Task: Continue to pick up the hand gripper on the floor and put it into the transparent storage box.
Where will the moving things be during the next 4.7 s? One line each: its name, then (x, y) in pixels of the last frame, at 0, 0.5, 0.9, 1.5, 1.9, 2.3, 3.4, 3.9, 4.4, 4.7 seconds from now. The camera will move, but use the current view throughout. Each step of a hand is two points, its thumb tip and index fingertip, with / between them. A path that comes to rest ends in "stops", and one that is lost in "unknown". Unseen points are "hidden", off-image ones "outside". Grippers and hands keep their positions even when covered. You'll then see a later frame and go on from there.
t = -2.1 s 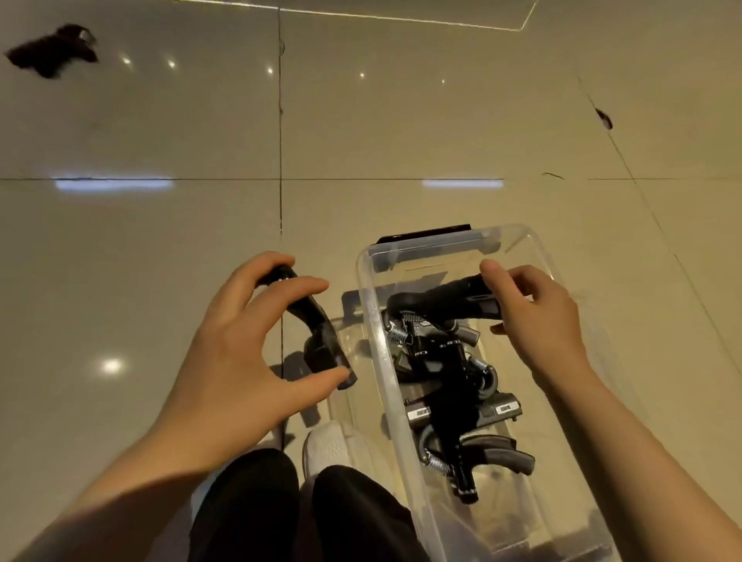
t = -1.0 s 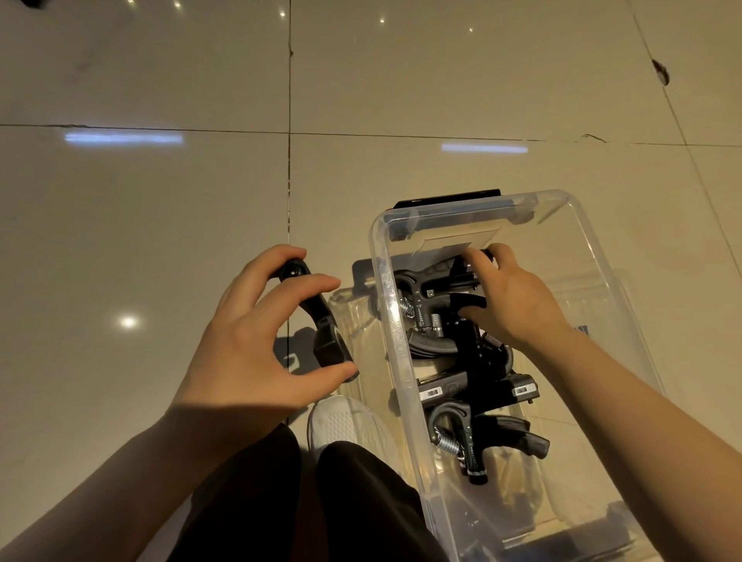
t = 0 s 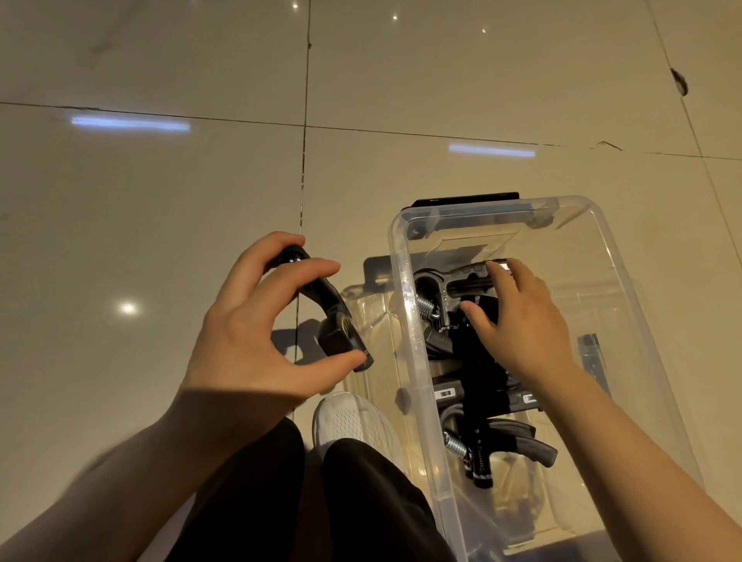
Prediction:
black hand gripper: (327, 307) (324, 303) (286, 250) (510, 268) (531, 385) (473, 416) (473, 439) (475, 438) (564, 543) hidden
left hand: (363, 357)/(339, 267) (357, 349)/(330, 258) (310, 297)/(255, 204) (494, 417)/(465, 248) (454, 428)/(449, 312) (453, 428)/(449, 313) (450, 427)/(449, 318) (450, 430)/(448, 315) (502, 441)/(563, 278) unknown
right hand: (466, 300)/(489, 260) (433, 352)/(441, 345) (449, 311)/(454, 289) (598, 240)/(603, 194) (551, 352)/(545, 324) (455, 380)/(439, 340) (513, 457)/(472, 399) (515, 475)/(483, 400) (663, 556)/(611, 473) unknown

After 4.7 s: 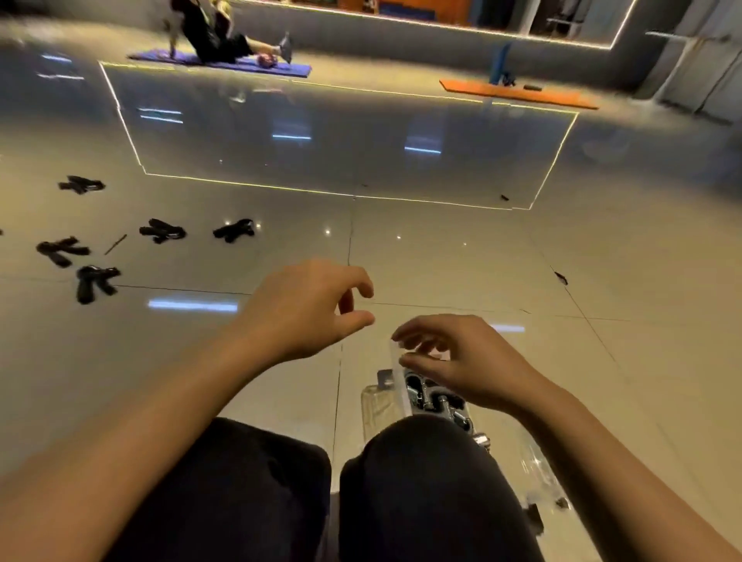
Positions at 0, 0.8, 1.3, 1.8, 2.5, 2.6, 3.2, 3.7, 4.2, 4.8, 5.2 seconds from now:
black hand gripper: (235, 231) (235, 231) (235, 231) (235, 231) (234, 227) (237, 229) (226, 272) (230, 283) (229, 281) (213, 260) (166, 224)
black hand gripper: (96, 282) (96, 282) (96, 282) (96, 282) (96, 286) (95, 287) (162, 290) (168, 297) (168, 298) (150, 273) (110, 244)
left hand: (381, 311)/(381, 284) (40, 323)/(41, 306) (80, 213)/(79, 206) (118, 216)/(116, 215) (122, 282)/(111, 277) (123, 284)/(112, 279) (158, 293)/(162, 287) (166, 296)/(150, 290) (167, 299)/(152, 285) (145, 261)/(137, 254) (109, 230)/(84, 202)
right hand: (396, 355)/(384, 332) (103, 296)/(106, 285) (142, 200)/(152, 197) (175, 205)/(179, 204) (219, 244)/(228, 234) (222, 246)/(229, 235) (226, 275)/(233, 282) (216, 300)/(237, 290) (212, 292)/(239, 282) (204, 263)/(225, 242) (145, 232)/(160, 192)

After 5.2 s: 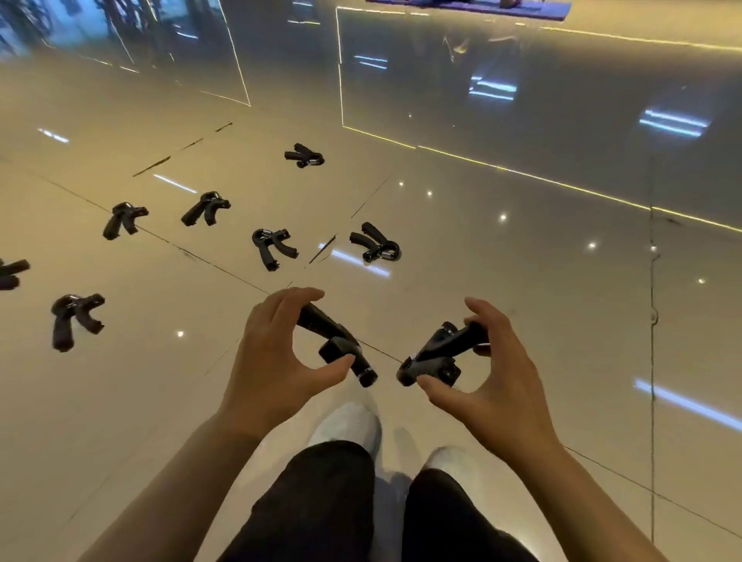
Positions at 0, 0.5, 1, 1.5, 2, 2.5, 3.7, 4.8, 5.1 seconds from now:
black hand gripper: (441, 353) hidden hidden hidden hidden hidden outside outside outside

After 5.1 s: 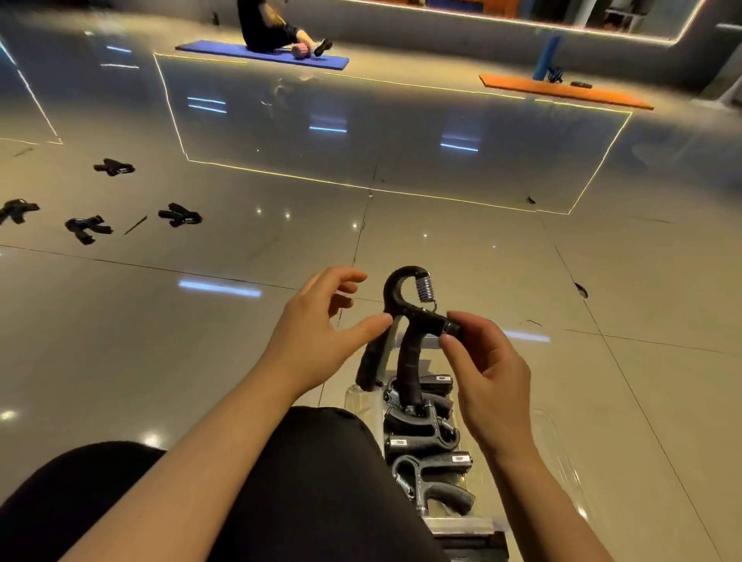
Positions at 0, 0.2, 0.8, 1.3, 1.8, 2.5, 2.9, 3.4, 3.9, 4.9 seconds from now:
black hand gripper: (403, 324) (378, 340) (392, 338) (434, 398) (407, 378) (408, 384) (413, 382) stops
left hand: (390, 317)/(374, 273) (375, 284)/(359, 271) (392, 324)/(391, 274) (384, 382)/(380, 316) (320, 385)/(327, 363) (334, 370)/(339, 353) (414, 409)/(409, 347) (402, 480)/(400, 396) (389, 482)/(394, 386) (388, 485)/(392, 387)
right hand: (442, 335)/(441, 313) (405, 348)/(399, 319) (425, 409)/(423, 309) (454, 437)/(447, 369) (431, 386)/(423, 355) (441, 395)/(432, 372) (442, 402)/(439, 396) (451, 401)/(450, 396) (448, 397)/(444, 387) (424, 452)/(428, 408)

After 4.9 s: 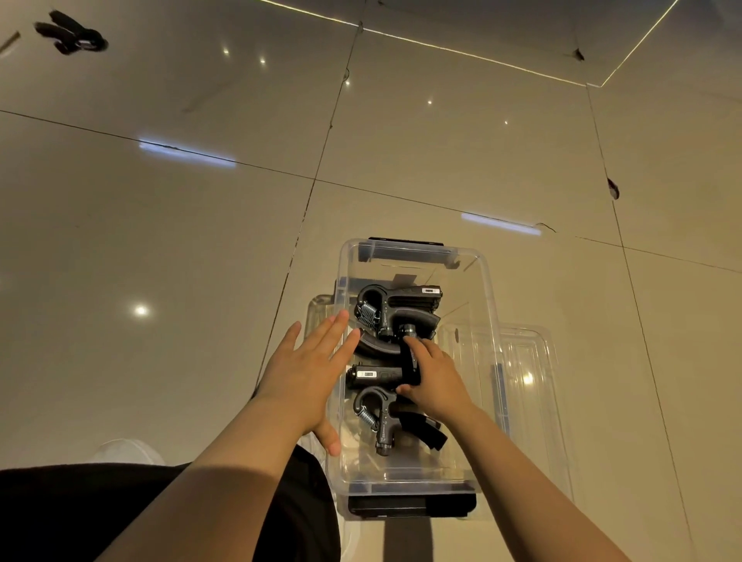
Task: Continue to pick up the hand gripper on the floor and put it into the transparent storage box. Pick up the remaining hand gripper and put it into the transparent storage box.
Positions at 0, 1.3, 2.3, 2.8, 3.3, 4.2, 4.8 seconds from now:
left hand: (344, 444)/(360, 321) (343, 442)/(363, 320) outside unknown
right hand: (396, 384)/(407, 333) (418, 428)/(422, 392) outside outside unknown

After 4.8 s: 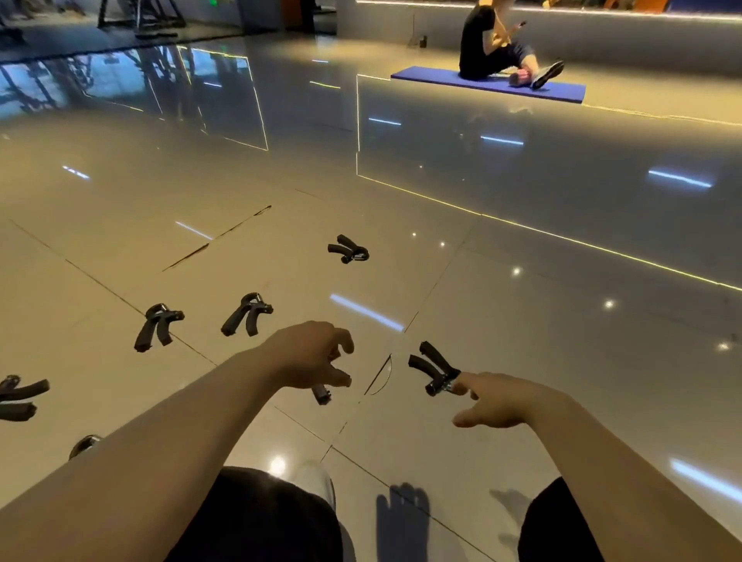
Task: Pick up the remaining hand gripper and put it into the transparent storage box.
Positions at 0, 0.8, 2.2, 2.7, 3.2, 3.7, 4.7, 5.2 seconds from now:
black hand gripper: (436, 369) (430, 367) (462, 433) outside hidden hidden hidden hidden
black hand gripper: (321, 393) (322, 362) (380, 424) hidden hidden hidden hidden hidden
left hand: (352, 372)/(353, 343) (353, 391)/(341, 364) (396, 431)/(376, 369) unknown
right hand: (451, 420)/(448, 386) (428, 385)/(434, 353) (460, 431)/(456, 396) outside unknown

